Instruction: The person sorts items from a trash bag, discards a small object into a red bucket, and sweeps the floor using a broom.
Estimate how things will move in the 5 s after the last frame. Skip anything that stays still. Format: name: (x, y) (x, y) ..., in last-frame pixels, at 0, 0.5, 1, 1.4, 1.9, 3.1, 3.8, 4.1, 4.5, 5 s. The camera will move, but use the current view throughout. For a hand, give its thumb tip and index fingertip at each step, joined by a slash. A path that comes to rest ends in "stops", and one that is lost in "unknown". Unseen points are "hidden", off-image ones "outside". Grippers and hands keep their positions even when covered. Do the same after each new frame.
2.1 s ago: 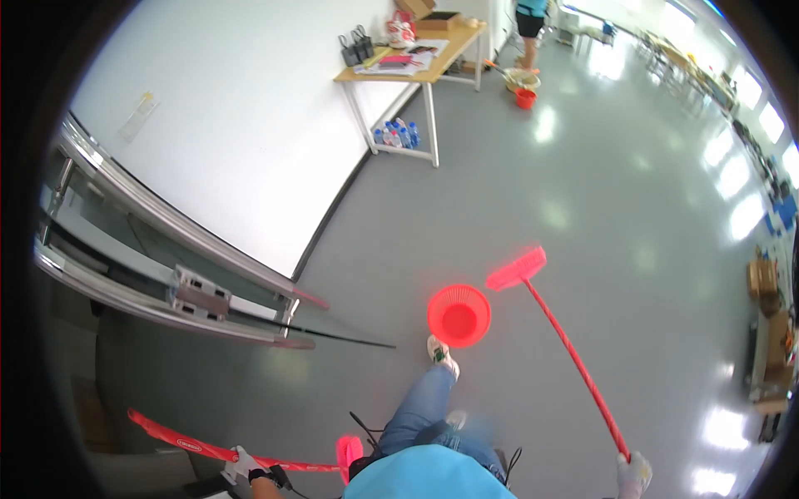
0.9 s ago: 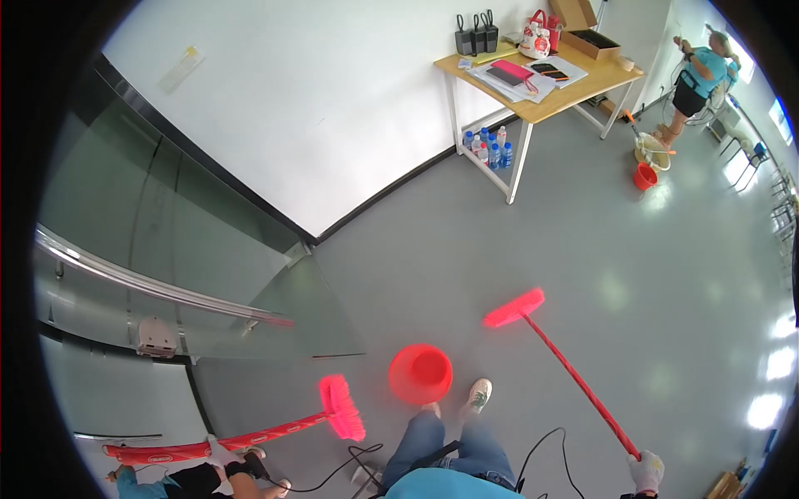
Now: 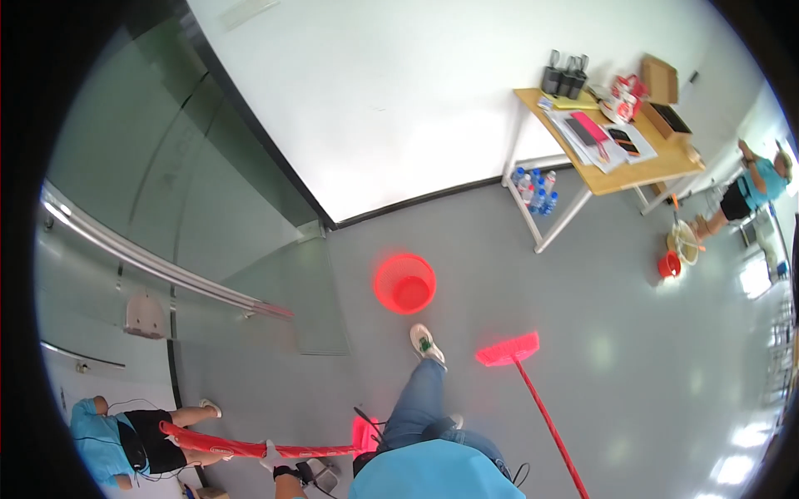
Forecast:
red broom: (544, 414) (559, 325) (562, 276) (559, 203) (526, 170) outside outside outside outside hidden
bunch of red brooms: (277, 452) (286, 472) (298, 463) (320, 462) (383, 459) outside outside outside outside hidden
left hand: (269, 440)/(266, 440) (260, 467)/(258, 467) (271, 462)/(273, 466) (292, 457)/(291, 465) (373, 453)/(368, 457) outside outside outside outside unknown
right hand: outside (648, 367)/(654, 363) (644, 292)/(646, 290) (626, 199)/(630, 193) (584, 142)/(590, 134) outside/(295, 487) outside outside outside outside

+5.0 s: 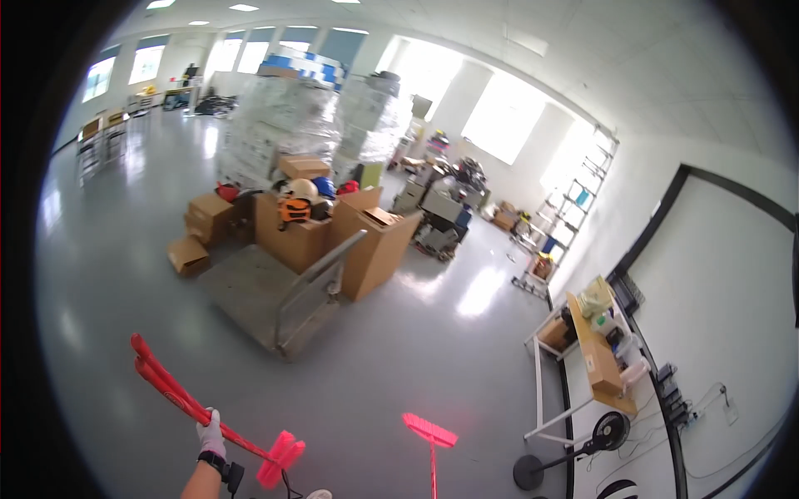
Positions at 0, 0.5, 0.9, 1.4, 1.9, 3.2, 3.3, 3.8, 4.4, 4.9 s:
red broom: (433, 468) (486, 382) (500, 318) (505, 294) (513, 257) (508, 219) (508, 219) (503, 211) (489, 198) (479, 192)
bunch of red brooms: (220, 428) (395, 348) (422, 305) (443, 253) (456, 218) (483, 193) (482, 194) (472, 198) stops
left hand: (216, 416)/(211, 414) (341, 311)/(319, 322) (385, 265)/(365, 274) (437, 228)/(420, 235) (461, 216)/(453, 220) (486, 192)/(483, 194) (484, 193)/(482, 194) (473, 196)/(469, 198) (475, 195)/(473, 200) (472, 189)/(471, 192)
right hand: outside (492, 455)/(492, 465) (511, 356)/(513, 364) (514, 314)/(516, 322) (523, 273)/(524, 278) (520, 228)/(522, 232) (521, 227)/(522, 230) (520, 218)/(522, 220) (504, 202)/(505, 204) (494, 195)/(495, 197)

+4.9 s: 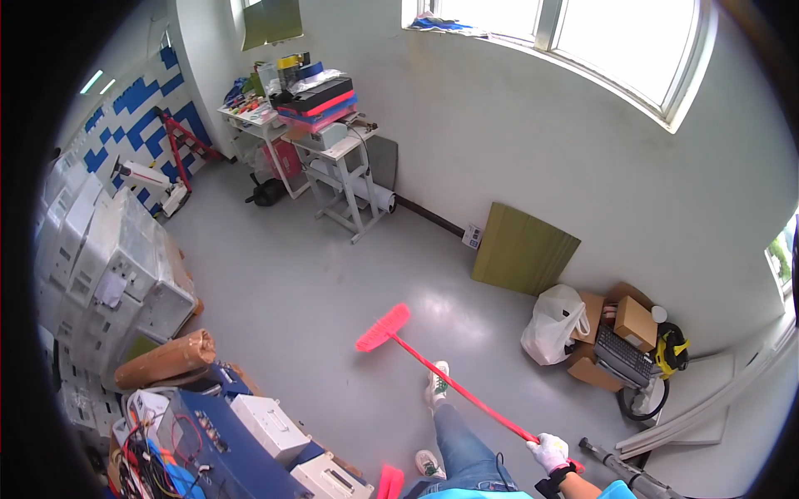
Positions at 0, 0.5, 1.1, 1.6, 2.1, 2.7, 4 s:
red broom: (464, 393) (449, 283) (432, 256) (437, 251) (454, 226) (457, 242) (443, 278)
bunch of red brooms: (390, 483) hidden hidden hidden hidden hidden outside
left hand: outside (310, 396)/(307, 404) (305, 308)/(301, 315) (277, 305)/(281, 308) (306, 313)/(302, 319) (311, 297)/(308, 305) (286, 252)/(285, 257)
right hand: (527, 444)/(537, 443) (503, 324)/(512, 326) (473, 283)/(484, 285) (460, 266)/(457, 261) (476, 236)/(471, 233) (493, 267)/(493, 265) (442, 320)/(450, 322)

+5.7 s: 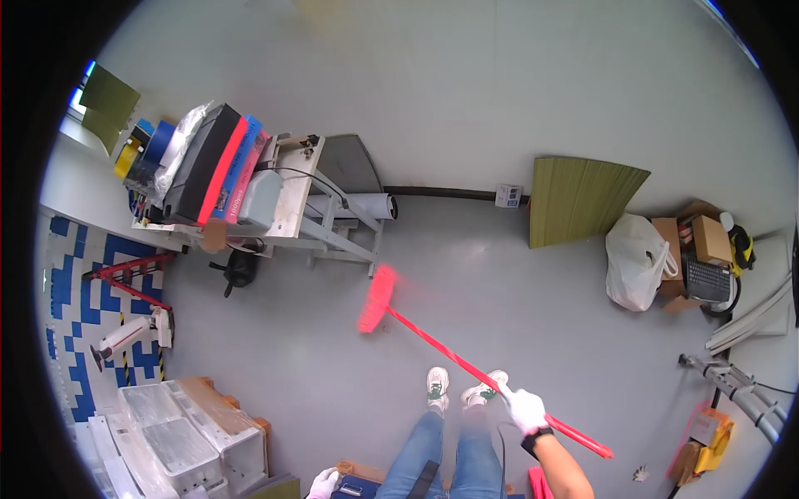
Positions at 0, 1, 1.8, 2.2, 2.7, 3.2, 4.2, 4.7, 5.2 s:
red broom: (474, 372) (569, 429) (604, 458) (592, 396) (595, 370) (591, 369) (578, 297) (606, 313) (608, 299)
olive green carpet tile: (579, 198) (579, 198) (579, 198) (579, 198) (584, 199) (589, 214) (451, 276) (442, 280) (457, 246)
left hand: (335, 474)/(334, 468) (320, 431)/(320, 428) (377, 352)/(375, 345) (509, 205)/(504, 192) (568, 178)/(568, 163) (582, 212)/(573, 206) (406, 290)/(397, 282) (407, 293)/(393, 290) (428, 254)/(414, 248)
right hand: (509, 398)/(504, 387) (581, 477)/(588, 464) outside/(609, 497) (571, 497)/(582, 486) (583, 468)/(598, 456) (581, 469)/(585, 466) (605, 334)/(605, 322) (627, 358)/(630, 349) (627, 334)/(628, 326)

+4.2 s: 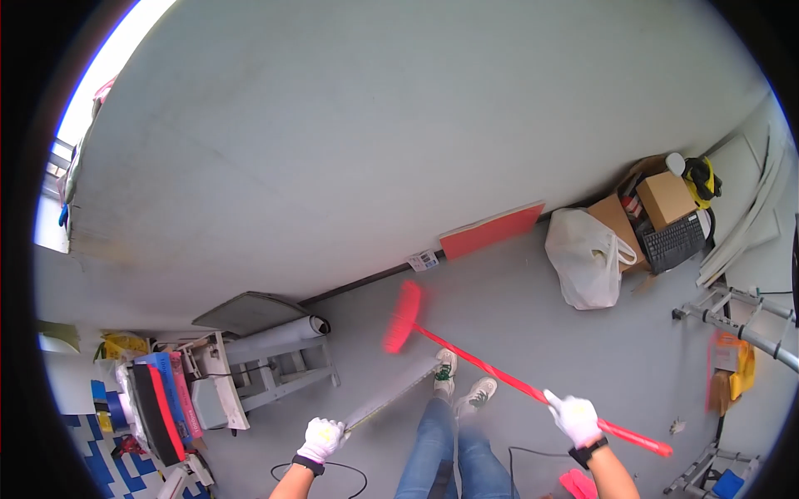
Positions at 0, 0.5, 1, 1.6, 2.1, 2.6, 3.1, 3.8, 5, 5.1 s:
red broom: (512, 380) (554, 371) (549, 363) (557, 369) (565, 397) (545, 358) (557, 389) (566, 379) (552, 373) (557, 371)
olive green carpet tile: (385, 399) (380, 403) (378, 370) (396, 307) (394, 270) (382, 270) (379, 266) (396, 255) stops
red board: (492, 231) (492, 231) (492, 231) (492, 231) (492, 231) (492, 231) (492, 231) (492, 231) (480, 297) (459, 314)
left hand: (348, 436)/(338, 432) (353, 433)/(341, 433) (353, 395)/(340, 393) (365, 326)/(354, 321) (350, 283)/(342, 278) (329, 282)/(321, 278) (345, 286)/(341, 282) (444, 274)/(446, 257) (444, 318)/(438, 313) (425, 341)/(417, 337)
right hand: (552, 408)/(549, 395) (588, 412)/(591, 398) (579, 394)/(581, 381) (581, 418)/(586, 402) (584, 473)/(594, 458) (564, 421)/(574, 405) (566, 483)/(578, 471) (588, 473)/(594, 459) (603, 468)/(605, 462) (612, 450)/(614, 436)

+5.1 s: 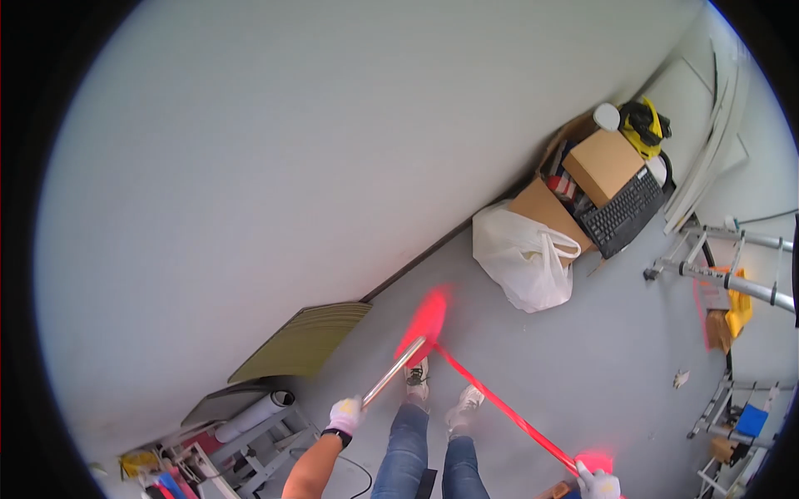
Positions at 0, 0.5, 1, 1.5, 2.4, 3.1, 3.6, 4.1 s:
red broom: (506, 409) (517, 376) (520, 381) (528, 389) (537, 464) outside outside outside
red board: (387, 378) (352, 460) (349, 456) (350, 433) (348, 383) hidden hidden hidden
left hand: (365, 408)/(358, 405) (345, 480)/(336, 480) (341, 483)/(331, 482) (338, 464)/(329, 461) (301, 417)/(297, 413) (459, 435)/(456, 424) outside outside
right hand: (582, 478)/(582, 464) (557, 401)/(555, 387) (555, 413)/(556, 398) (550, 428)/(554, 413) (540, 482)/(538, 476) outside outside outside

